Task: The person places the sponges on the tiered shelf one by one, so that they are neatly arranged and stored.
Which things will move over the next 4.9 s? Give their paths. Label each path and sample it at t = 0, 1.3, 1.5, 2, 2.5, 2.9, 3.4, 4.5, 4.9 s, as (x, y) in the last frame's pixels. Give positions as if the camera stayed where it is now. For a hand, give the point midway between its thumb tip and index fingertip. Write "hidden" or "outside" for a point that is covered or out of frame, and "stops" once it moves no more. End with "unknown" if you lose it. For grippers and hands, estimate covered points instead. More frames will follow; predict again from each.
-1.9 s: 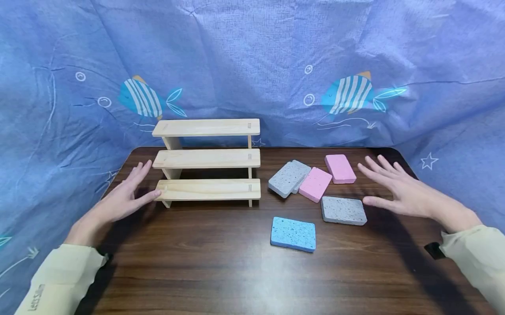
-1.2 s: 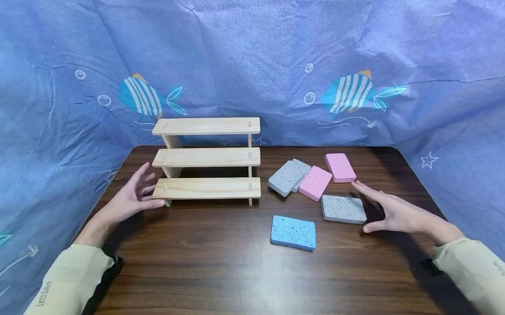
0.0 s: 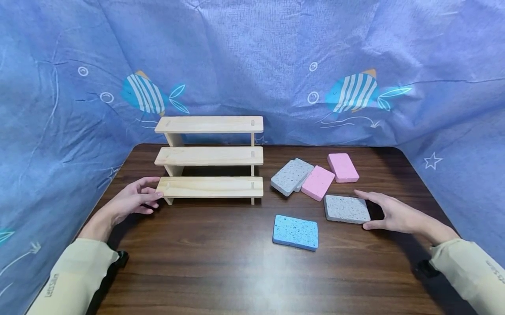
grey speckled sponge: (347, 209) (347, 203) (347, 201) (346, 189) (331, 178) (321, 172) (299, 161) (225, 127) (195, 115)
right hand: (360, 210) (362, 205) (364, 203) (362, 191) (347, 181) (338, 174) (316, 162) (243, 124) (213, 113)

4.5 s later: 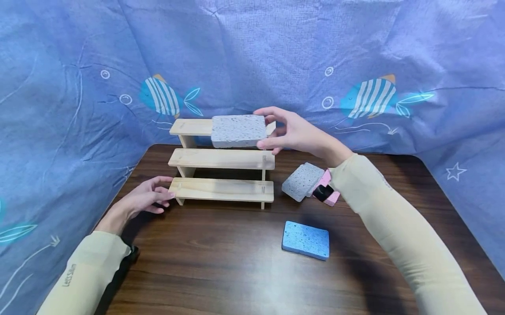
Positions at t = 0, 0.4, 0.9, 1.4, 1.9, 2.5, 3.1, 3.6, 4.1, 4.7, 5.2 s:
grey speckled sponge: (238, 130) (209, 119) (193, 123) (195, 127) stops
right hand: (256, 128) (227, 117) (209, 119) (208, 122) (205, 118) (207, 118) (212, 120) (212, 120) (213, 120) (222, 121) (252, 139)

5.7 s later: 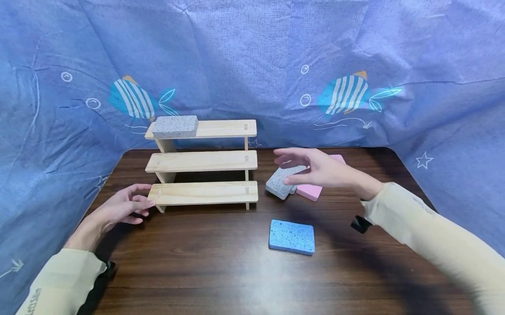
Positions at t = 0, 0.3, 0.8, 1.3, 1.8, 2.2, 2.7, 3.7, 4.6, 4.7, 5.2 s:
blue speckled sponge: (292, 237) (292, 237) (292, 237) (292, 237) (292, 237) (292, 237) (292, 237) (291, 231) (288, 230) stops
right hand: (280, 167) (300, 188) (310, 215) (309, 228) (306, 233) (304, 238) (302, 240) (304, 231) stops

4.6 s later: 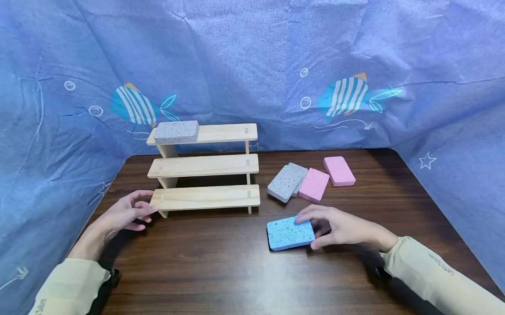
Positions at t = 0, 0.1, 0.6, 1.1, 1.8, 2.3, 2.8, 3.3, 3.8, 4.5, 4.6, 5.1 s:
blue speckled sponge: (290, 233) (290, 233) (289, 231) (286, 225) (283, 216) (276, 199) (268, 191) (258, 181) (246, 157) (232, 129) stops
right hand: (305, 235) (305, 236) (302, 234) (299, 229) (295, 220) (291, 203) (284, 188) (275, 179) (262, 154) (245, 125) stops

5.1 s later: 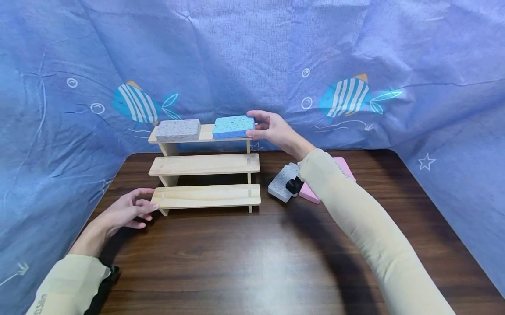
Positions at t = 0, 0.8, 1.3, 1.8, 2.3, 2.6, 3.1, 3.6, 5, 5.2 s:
right hand: (246, 122) (244, 125) (244, 123) (243, 123) (244, 122) (243, 122) (239, 120) (241, 119) (300, 118) (316, 121)

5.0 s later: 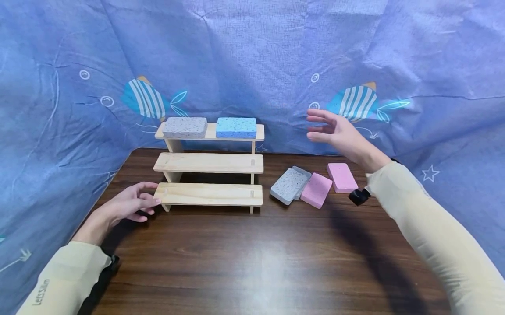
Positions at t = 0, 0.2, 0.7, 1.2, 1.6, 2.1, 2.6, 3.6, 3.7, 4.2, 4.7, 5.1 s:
pink sponge: (342, 177) (342, 177) (342, 177) (342, 177) (342, 177) (341, 176) (341, 176) (342, 172) (341, 172) (342, 172) (343, 164) (341, 158)
right hand: (308, 122) (323, 126) (354, 148) (353, 169) (350, 180) (347, 181) (346, 181) (351, 181) (350, 181) (350, 178) (351, 171) (351, 166)

